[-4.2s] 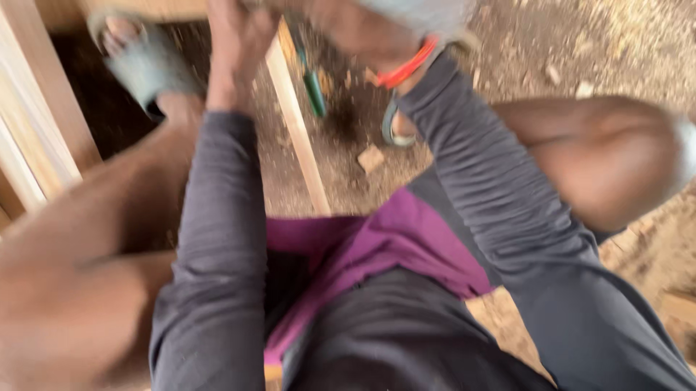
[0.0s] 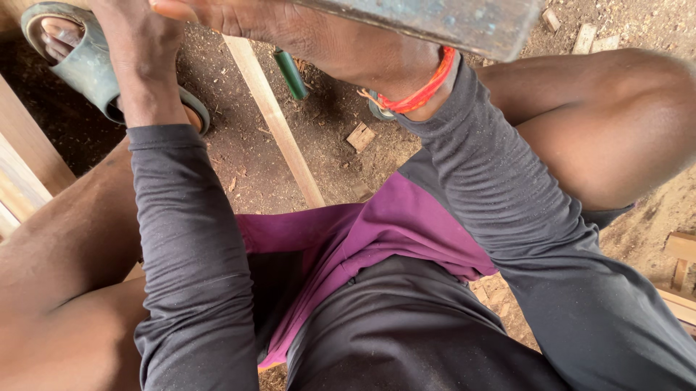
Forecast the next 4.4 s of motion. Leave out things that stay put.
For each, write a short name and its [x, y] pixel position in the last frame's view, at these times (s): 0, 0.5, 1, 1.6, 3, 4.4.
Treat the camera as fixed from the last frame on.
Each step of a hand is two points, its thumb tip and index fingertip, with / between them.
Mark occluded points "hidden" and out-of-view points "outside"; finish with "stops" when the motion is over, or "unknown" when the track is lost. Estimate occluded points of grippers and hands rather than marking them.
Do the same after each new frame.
metal adze-style hammer with long handle: [446, 22] [323, 26] outside outside [390, 23] [399, 33]
chisel with bright green handle: hidden hidden hidden outside [205, 111] [205, 111]
chisel with dark green handle: [289, 72] [289, 72] [289, 72] [289, 72] [297, 74] outside
right hand: [237, 65]/[210, 18] [219, 59]/[209, 20] [168, 30]/outside outside [340, 28]/outside [347, 27]/outside

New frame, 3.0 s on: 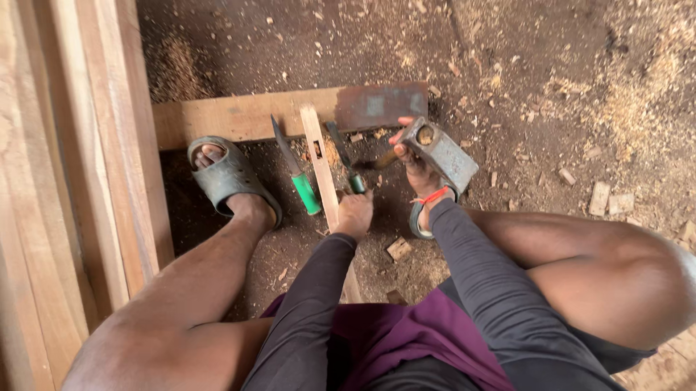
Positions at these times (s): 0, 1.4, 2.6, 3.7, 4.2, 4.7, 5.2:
metal adze-style hammer with long handle: [433, 152] [438, 159] [422, 131] [385, 114] [453, 112] [455, 148] [350, 132]
chisel with dark green handle: [352, 176] [332, 108] hidden [312, 97] [307, 107] [302, 117] [298, 126]
left hand: [361, 205]/[365, 190] [363, 109]/[349, 90] [332, 111]/[318, 104] [329, 113]/[300, 85] [331, 104]/[325, 99] [334, 101]/[318, 85] [333, 133]/[303, 101]
right hand: [399, 152]/[401, 123] [403, 152]/[406, 126] [334, 141]/[331, 121] [309, 138]/[312, 111] [352, 117]/[352, 111] [318, 122]/[332, 112] [296, 162]/[301, 127]

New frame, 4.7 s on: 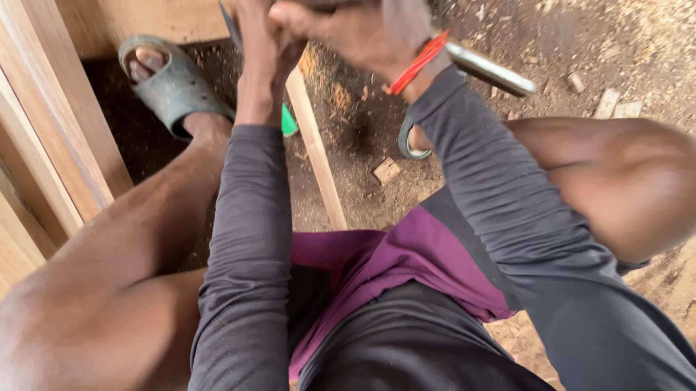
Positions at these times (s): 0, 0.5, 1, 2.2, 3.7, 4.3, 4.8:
metal adze-style hammer with long handle: [462, 59] [331, 42] [336, 49] [324, 59] [414, 72] stops
chisel with dark green handle: [268, 29] [264, 42] [270, 39] [281, 63] [280, 45] [280, 45] [283, 39]
left hand: [306, 7]/outside [308, 51]/[266, 7] [305, 66]/[280, 29] [271, 51]/[292, 34] [314, 40]/[297, 44] [320, 43]/[299, 37] unknown
right hand: [287, 28]/[305, 15] [264, 84]/[266, 36] [283, 94]/[293, 31] [286, 101]/[300, 53] [366, 74]/[371, 33] [369, 68]/[372, 29] [363, 74]/[369, 30]

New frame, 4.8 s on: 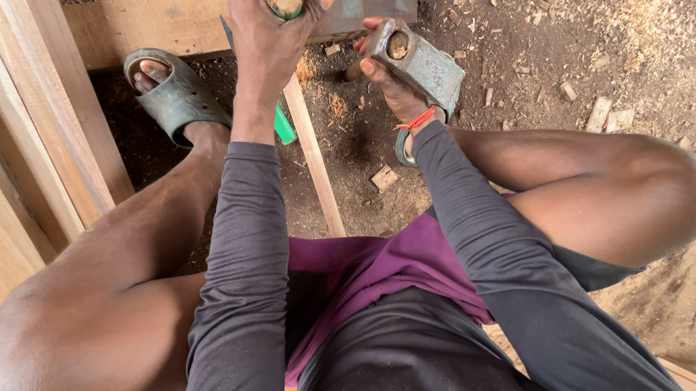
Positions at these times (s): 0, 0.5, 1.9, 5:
metal adze-style hammer with long handle: [413, 63] [414, 60] [406, 59] [450, 33]
chisel with dark green handle: [284, 33] [288, 27] [223, 22] hidden
right hand: [363, 70]/[370, 25] [362, 67]/[367, 26] [361, 71]/[366, 28] [274, 57]/[275, 28]

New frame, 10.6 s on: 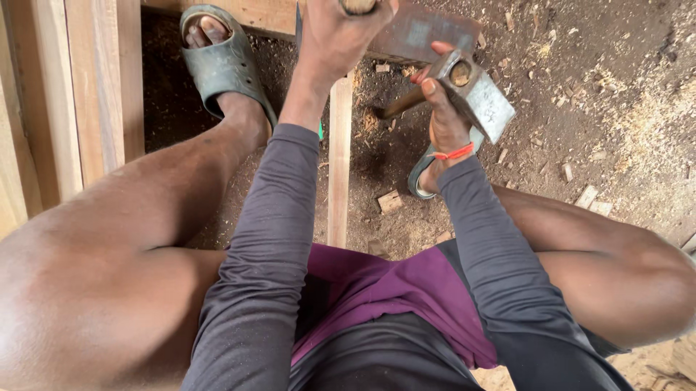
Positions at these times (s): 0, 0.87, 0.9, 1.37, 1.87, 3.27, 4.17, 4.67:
metal adze-style hammer with long handle: [468, 91] [437, 30] [447, 31] [521, 69] hidden [436, 9] [432, 39] hidden
left hand: [391, 6]/[380, 1] [373, 39]/[369, 48] [370, 39]/[366, 50] [358, 50]/[354, 46] [359, 58]/[353, 36] [365, 31]/outside [366, 54]/[353, 13] [368, 48]/[354, 9]
right hand: [423, 82]/[437, 48] [362, 53]/[372, 37] [368, 55]/[369, 36] [362, 65]/[367, 55] unknown

